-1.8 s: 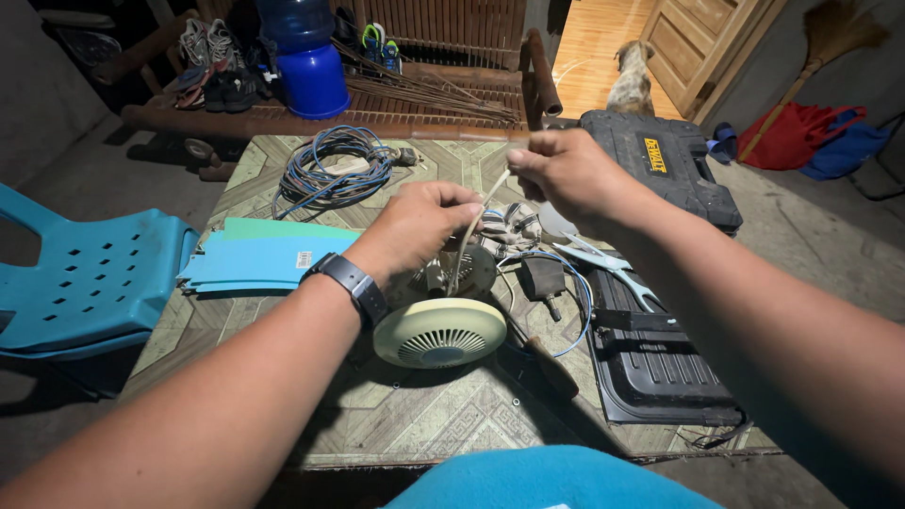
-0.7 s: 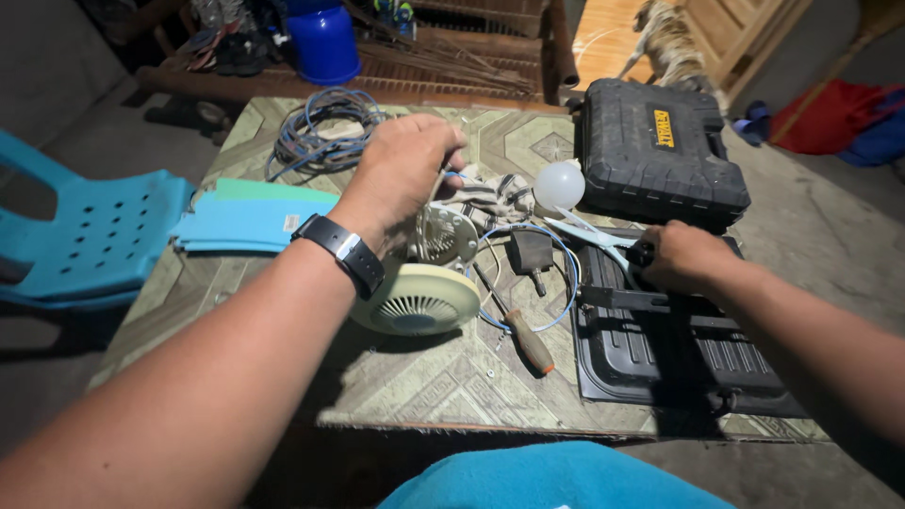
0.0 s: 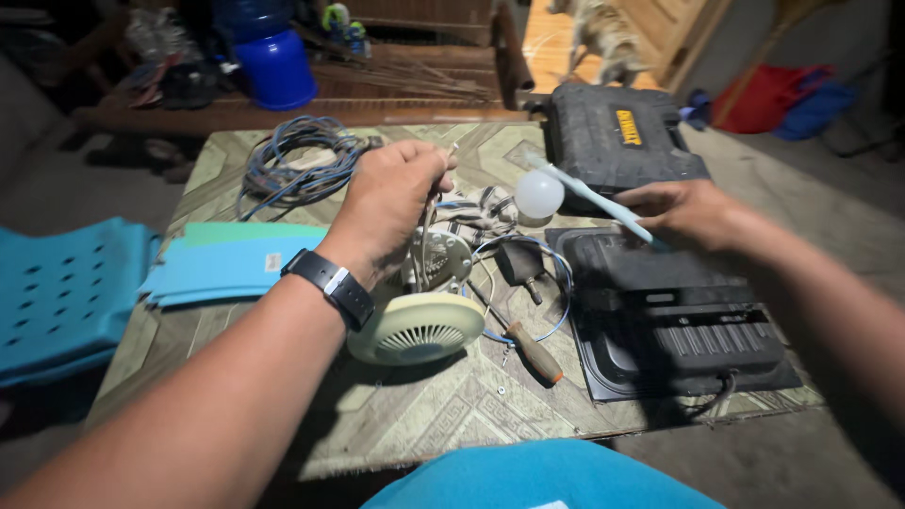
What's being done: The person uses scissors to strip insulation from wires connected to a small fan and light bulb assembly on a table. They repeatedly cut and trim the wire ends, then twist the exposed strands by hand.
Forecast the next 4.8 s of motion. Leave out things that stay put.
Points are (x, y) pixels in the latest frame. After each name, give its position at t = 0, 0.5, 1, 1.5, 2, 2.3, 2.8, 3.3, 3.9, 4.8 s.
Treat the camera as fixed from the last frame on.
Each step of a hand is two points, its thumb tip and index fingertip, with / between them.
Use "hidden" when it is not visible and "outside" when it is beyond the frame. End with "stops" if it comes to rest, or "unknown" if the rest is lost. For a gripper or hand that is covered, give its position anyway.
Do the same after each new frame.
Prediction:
light blue scissors: (597, 199) (545, 190) (514, 198) (529, 225) (549, 172) (518, 164) (506, 170) (529, 235) (523, 255) (523, 259)
small cream fan assembly: (420, 311) (420, 311) (420, 311) (420, 311) (420, 311) (404, 302) (420, 299) (423, 304) (437, 309) (437, 309)
white fan cord with blue inner wire: (436, 188) (470, 178) (448, 183) (431, 202) (432, 218) (490, 208) (484, 216) (470, 198) (485, 218) (484, 224)
left hand: (448, 155)/(452, 176) (463, 143)/(464, 153) (465, 148)/(474, 148) (449, 163)/(451, 177) (479, 196)/(479, 204) (494, 207)/(490, 206) (477, 195)/(486, 223) (456, 188)/(455, 192) (473, 202)/(476, 209) (480, 209)/(479, 216)
right hand: (625, 225)/(614, 201) (567, 229)/(549, 236) (574, 207)/(511, 255) (539, 293)/(541, 251) (559, 226)/(559, 233) (511, 207)/(512, 194) (507, 197)/(504, 201) (552, 274)/(537, 294) (555, 275)/(537, 310) (554, 269)/(511, 313)

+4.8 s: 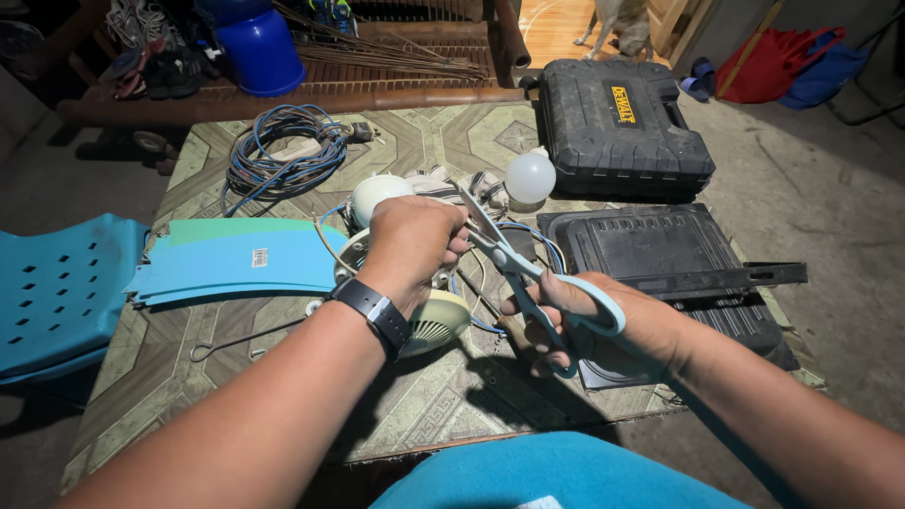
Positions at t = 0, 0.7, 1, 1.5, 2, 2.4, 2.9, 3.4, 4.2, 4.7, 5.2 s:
light blue scissors: (512, 263) (508, 259) (509, 261) (520, 270) (583, 216) (585, 229) (571, 247) stops
white fan cord with blue inner wire: (470, 226) (455, 210) (454, 206) (457, 201) (462, 199) (460, 200) (467, 212) (462, 232) (459, 226) (449, 219) (456, 229)
left hand: (465, 211)/(464, 219) (439, 187)/(452, 191) (437, 182)/(450, 189) (438, 185)/(449, 187) (442, 182)/(458, 193) (445, 185)/(455, 196) (453, 192)/(457, 210) (455, 214)/(459, 234) (449, 204)/(457, 219) (436, 198)/(444, 219) (449, 205)/(449, 222)
right hand: (544, 271)/(503, 315) (553, 263)/(505, 312) (550, 274)/(506, 318) (571, 294)/(529, 324) (611, 252)/(605, 203) (638, 253)/(610, 221) (483, 224)/(472, 216) (484, 232)/(476, 236) (479, 225)/(465, 236) (464, 217)/(456, 234) (471, 229)/(464, 238)

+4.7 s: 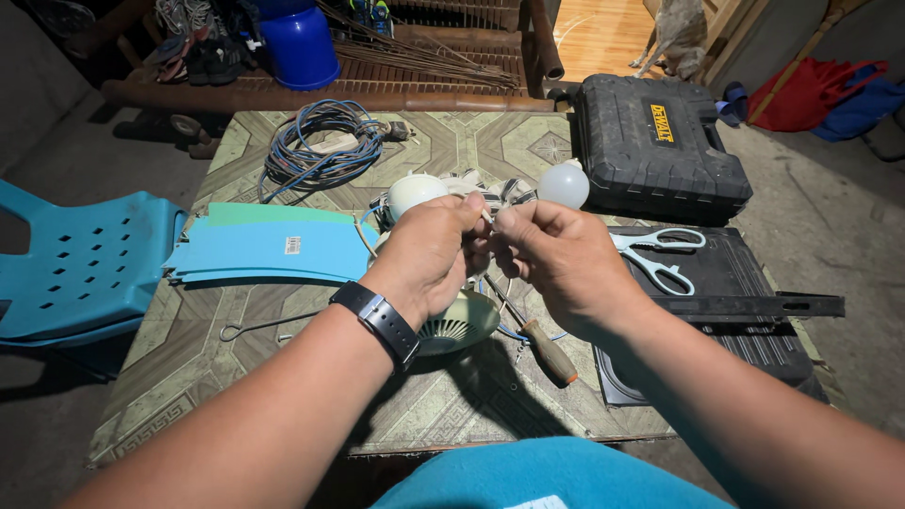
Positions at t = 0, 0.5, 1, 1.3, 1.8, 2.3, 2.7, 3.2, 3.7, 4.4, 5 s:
white fan cord with blue inner wire: (489, 218) (495, 228) (501, 201) (499, 205) (488, 199) (498, 190) (499, 188) (524, 186) stops
left hand: (477, 196)/(483, 218) (488, 204)/(488, 221) (499, 198)/(473, 203) (508, 207)/(495, 206) (478, 197)/(484, 210) (486, 177)/(495, 192) (475, 172)/(486, 184) (517, 183)/(508, 187) (519, 177)/(516, 184) (515, 179)/(517, 194) (520, 189)/(508, 193)
right hand: (507, 217)/(496, 233) (512, 228)/(504, 237) (523, 202)/(521, 213) (509, 199)/(508, 215) (500, 198)/(496, 211) (524, 183)/(528, 214) (537, 183)/(537, 211) (538, 166)/(533, 178) (544, 162)/(533, 161) (529, 172)/(524, 180) (533, 184)/(523, 174)

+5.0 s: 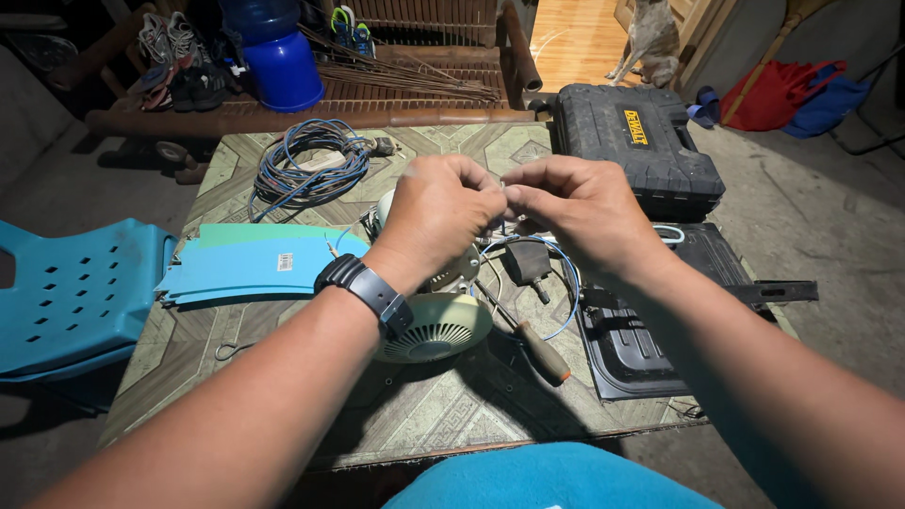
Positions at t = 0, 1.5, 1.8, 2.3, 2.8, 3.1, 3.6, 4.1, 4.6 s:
white fan cord with blue inner wire: (502, 192) (490, 177) (484, 171) (490, 168) (492, 169) (491, 168) (490, 172) (502, 175) (509, 179)
left hand: (501, 199)/(491, 203) (490, 180)/(490, 185) (482, 174)/(485, 174) (505, 180)/(499, 181) (501, 176)/(495, 182) (500, 176)/(496, 178) (500, 178)/(499, 181) (510, 178)/(503, 163) (508, 189)/(504, 169)
right hand: (514, 194)/(504, 185) (521, 189)/(508, 194) (523, 189)/(511, 195) (516, 161)/(510, 161) (517, 169)/(505, 170) (517, 167)/(506, 167) (519, 171)/(508, 170) (521, 169)/(513, 172) (529, 178)/(522, 181)

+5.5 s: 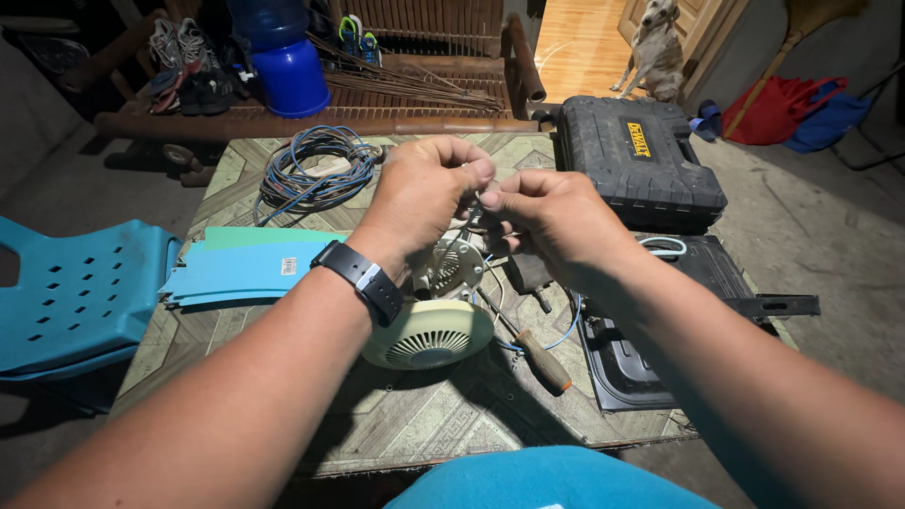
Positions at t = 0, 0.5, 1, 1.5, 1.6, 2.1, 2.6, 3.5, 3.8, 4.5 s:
white fan cord with blue inner wire: (477, 202) (426, 191) (468, 179) (461, 173) (466, 172) (494, 174) (475, 184) (487, 190) (484, 190) (478, 195)
left hand: (488, 165)/(487, 168) (419, 139)/(421, 141) (483, 195)/(477, 184) (460, 179)/(461, 191) (468, 180)/(470, 187) (492, 187)/(490, 179) (475, 157)/(478, 168) (479, 177)/(482, 196) (476, 174)/(483, 179) (475, 171)/(478, 177)
right hand: (484, 194)/(485, 200) (532, 219)/(530, 229) (529, 192)/(522, 196) (558, 281)/(561, 286) (554, 278)/(556, 285) (509, 158)/(498, 148) (500, 158)/(500, 170) (505, 193)/(504, 202) (497, 194)/(505, 199) (493, 201)/(509, 199)

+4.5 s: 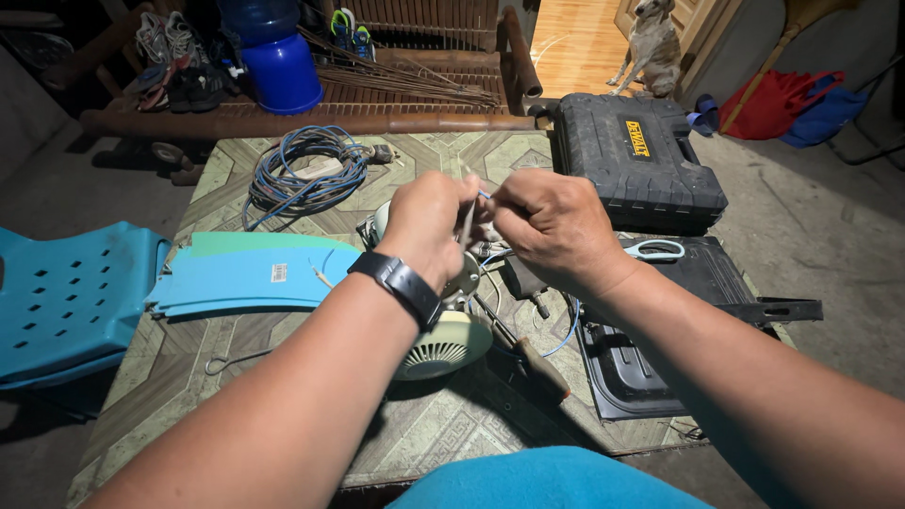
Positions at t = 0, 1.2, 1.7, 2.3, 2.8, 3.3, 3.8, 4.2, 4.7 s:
light blue scissors: (648, 252) (620, 243) (563, 229) (543, 227) (538, 246) (554, 249) (628, 207) (563, 141) (545, 115)
white fan cord with blue inner wire: (474, 202) (483, 201) (482, 202) (478, 211) (482, 213) (497, 208) (494, 192) (513, 189) (518, 182)
left hand: (471, 177)/(474, 182) (477, 205)/(481, 219) (474, 214)/(479, 211) (473, 218)/(476, 220) (476, 217)/(480, 221) (490, 212)/(494, 213) (486, 194)/(492, 201) (504, 201)/(506, 197) (515, 189)/(515, 189)
right hand: (489, 210)/(505, 208) (652, 266)/(634, 241) (588, 304)/(586, 212) (572, 290)/(564, 212) (557, 307)/(550, 249) (563, 294)/(550, 269) (632, 247)/(641, 224) (558, 188)/(562, 172) (538, 161)/(545, 130)

